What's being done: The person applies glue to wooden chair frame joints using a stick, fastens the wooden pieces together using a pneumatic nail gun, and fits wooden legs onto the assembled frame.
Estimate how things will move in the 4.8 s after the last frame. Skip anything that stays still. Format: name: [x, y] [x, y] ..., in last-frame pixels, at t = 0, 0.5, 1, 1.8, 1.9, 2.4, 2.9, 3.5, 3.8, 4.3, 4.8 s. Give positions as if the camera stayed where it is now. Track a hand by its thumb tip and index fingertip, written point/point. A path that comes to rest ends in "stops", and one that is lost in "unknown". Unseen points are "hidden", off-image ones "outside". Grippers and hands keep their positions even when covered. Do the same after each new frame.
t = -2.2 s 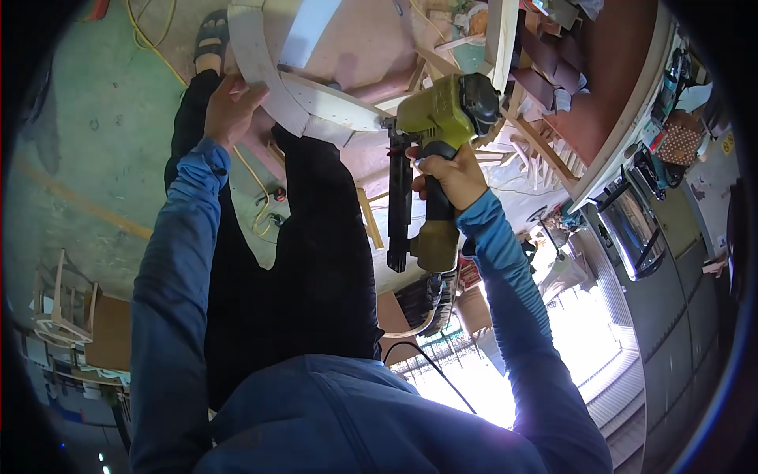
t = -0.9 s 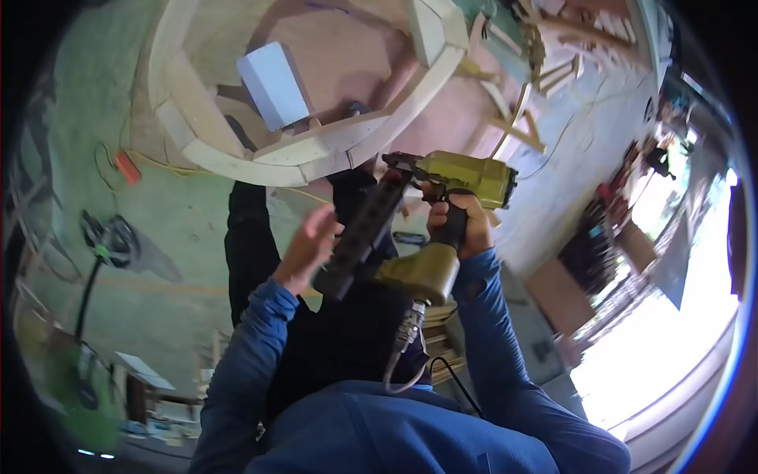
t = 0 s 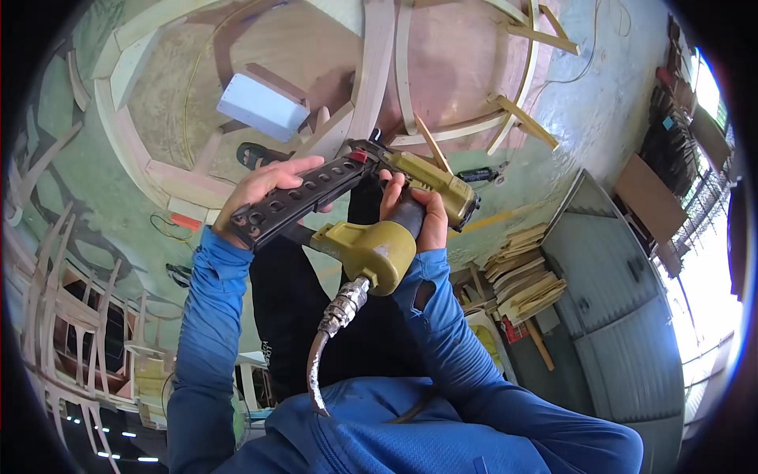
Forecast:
yellow-green pneumatic nail gun: [385, 207] [375, 215] [349, 223] [305, 250] [304, 251] [294, 257] [455, 154] outside outside outside outside
left hand: [291, 180]/[317, 164] [285, 232]/[303, 213] [268, 264]/[287, 249] [284, 250]/[304, 245] [282, 248]/[303, 244] [278, 265]/[294, 253] [406, 205]/[395, 167] [372, 69]/[334, 56] [362, 71]/[332, 58] [359, 69]/[330, 59] [365, 73]/[330, 59]
right hand: [412, 187]/[390, 175] [416, 181]/[395, 166] [341, 232]/[335, 204] [295, 289]/[277, 276] [292, 287]/[275, 275] [288, 320]/[268, 311] [434, 197]/[444, 176] [459, 36]/[450, 18] [441, 28]/[426, 9] [449, 22]/[428, 2] outside

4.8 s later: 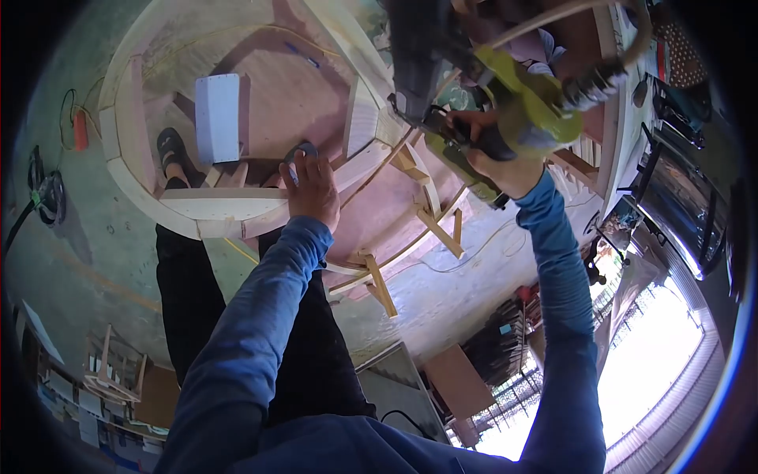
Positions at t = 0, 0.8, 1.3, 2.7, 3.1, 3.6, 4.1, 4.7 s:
yellow-green pneumatic nail gun: [480, 113] [436, 129] [416, 126] [409, 173] [408, 170] [413, 166] [395, 186] [409, 182]
left hand: [326, 187]/[318, 156] [355, 147]/[373, 137] [333, 136]/[354, 138] [322, 157]/[350, 171] [327, 135]/[351, 157] [323, 132]/[347, 153] [314, 144]/[338, 168] [325, 146]/[351, 166]
right hand: [474, 155]/[472, 134] [458, 126]/[434, 112] [450, 118]/[421, 100] [380, 160]/[401, 168] [387, 151]/[401, 162] [396, 145]/[402, 155] [368, 168]/[383, 178] [387, 165]/[401, 177]

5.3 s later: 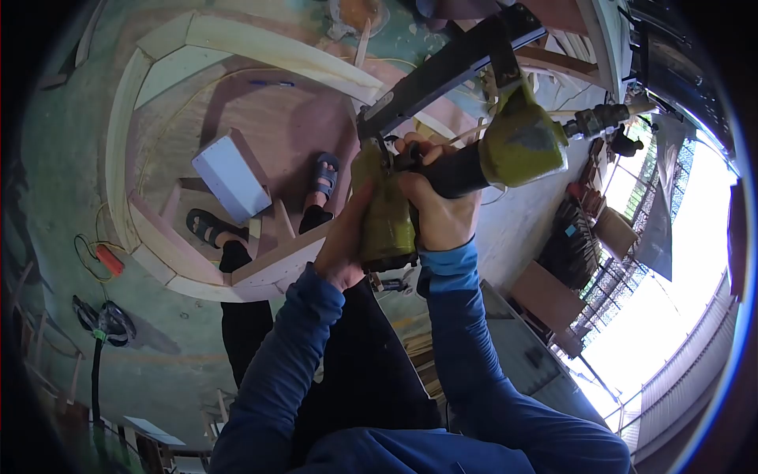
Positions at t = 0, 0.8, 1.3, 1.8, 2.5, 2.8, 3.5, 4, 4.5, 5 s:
yellow-green pneumatic nail gun: [441, 160] [439, 165] [440, 254] [391, 213] [426, 146] [421, 149] [428, 160] [427, 163] [468, 195] [422, 421]
left hand: [364, 187]/[394, 184] [359, 183]/[387, 182] [400, 277]/[392, 258] [337, 196]/[372, 198] [293, 278]/[283, 259] [277, 285]/[263, 268] [289, 289]/[277, 273] [283, 289]/[272, 273] [278, 314]/[270, 299] [249, 360]/[254, 353]
right hand: [411, 182]/[431, 166] [400, 177]/[422, 167] [449, 330]/[447, 317] [433, 239]/[416, 180] [390, 188]/[384, 148] [386, 194]/[382, 153] [397, 208]/[389, 166] [398, 210]/[382, 169] [444, 244]/[434, 216] [418, 424]/[423, 401]

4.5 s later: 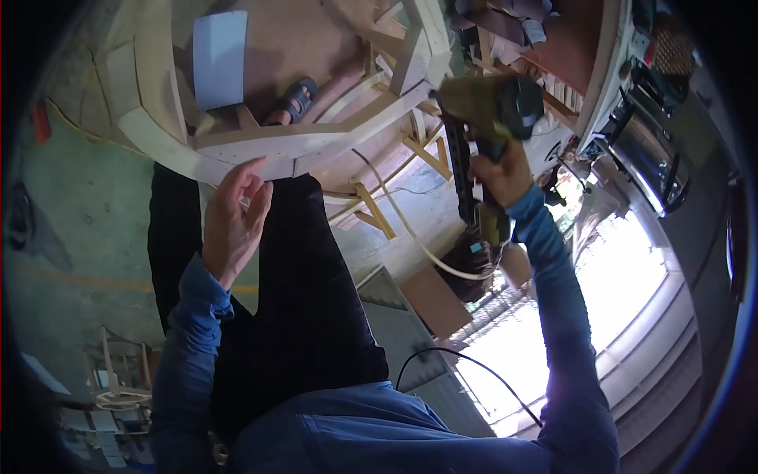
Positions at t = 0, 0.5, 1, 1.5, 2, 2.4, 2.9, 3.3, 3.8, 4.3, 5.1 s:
yellow-green pneumatic nail gun: [486, 142] [328, 376] [224, 283] [207, 246] stops
round wooden chair frame: [278, 65] [278, 65] [278, 65] [278, 65] [278, 65] [281, 36] [274, 48] [269, 35] [281, 33] [290, 20] hidden
left hand: [268, 186]/[264, 164] [196, 250]/[200, 245] [230, 277]/[231, 259] [194, 256]/[203, 231] [146, 102]/[140, 58] outside outside outside outside unknown
right hand: [476, 163]/[474, 138] [349, 381]/[356, 356] [259, 306]/[269, 287] [230, 258]/[233, 245] [341, 191]/[335, 181] [397, 115]/[384, 115] [391, 113]/[377, 108] [388, 112]/[373, 113] stops

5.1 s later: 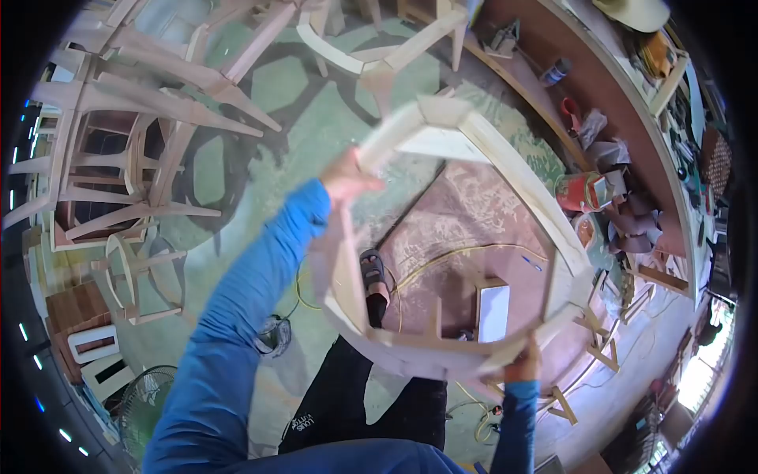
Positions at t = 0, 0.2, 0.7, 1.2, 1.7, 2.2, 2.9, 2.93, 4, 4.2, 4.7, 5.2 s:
round wooden chair frame: [456, 237] [378, 191] [310, 183] [301, 180] [295, 168] [286, 154] [294, 146] stops
left hand: [382, 184]/[379, 159] [300, 128]/[306, 103] [301, 99]/[317, 84] [318, 105]/[324, 85] [243, 229]/[241, 234] [233, 204]/[232, 205] [227, 221]/[216, 228] [230, 224]/[220, 230] [218, 77]/[213, 77] [216, 77]/[211, 77] [207, 70]/[199, 74] [193, 62]/[186, 68]
right hand: [532, 339]/[524, 334] [436, 304]/[428, 298] [293, 279]/[295, 275] [241, 244]/[239, 243] [320, 100]/[327, 78] [303, 83]/[319, 69] [334, 102]/[339, 77] [336, 104]/[342, 78] [252, 30]/[260, 38] [252, 30]/[259, 37] [238, 24]/[243, 31] [222, 22]/[227, 28]

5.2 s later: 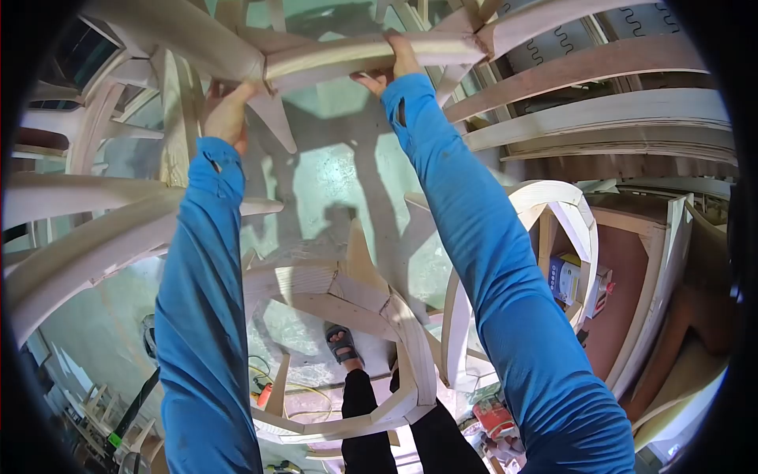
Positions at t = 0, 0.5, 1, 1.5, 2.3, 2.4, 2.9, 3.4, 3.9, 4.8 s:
round wooden chair frame: [329, 350] [329, 350] [329, 350] [329, 350] [329, 350] [329, 350] [329, 350] [329, 350] [315, 346] [272, 295]
stack of wooden chair frames: [361, 24] [324, 62] outside outside outside outside outside hidden hidden hidden
stack of wooden chair frames: [107, 196] [107, 196] [107, 196] [114, 214] [115, 235] [114, 230] [122, 178] [102, 208] [73, 269] [73, 269]
left hand: [254, 83]/[234, 65] [263, 65]/[260, 60] [125, 304]/[141, 296] [114, 259]/[121, 252] [111, 256]/[117, 248] [110, 248]/[115, 242] [103, 189]/[109, 182] [115, 245]/[125, 235] [199, 369]/[212, 364] [155, 306]/[169, 307]
right hand: [389, 35]/[380, 43] [383, 17]/[372, 35] [279, 232]/[289, 175] [226, 220]/[236, 194] [226, 205]/[229, 184] [225, 195]/[227, 177] [207, 143]/[214, 129] [306, 191]/[319, 171] [407, 365]/[431, 336] [365, 283]/[383, 253]

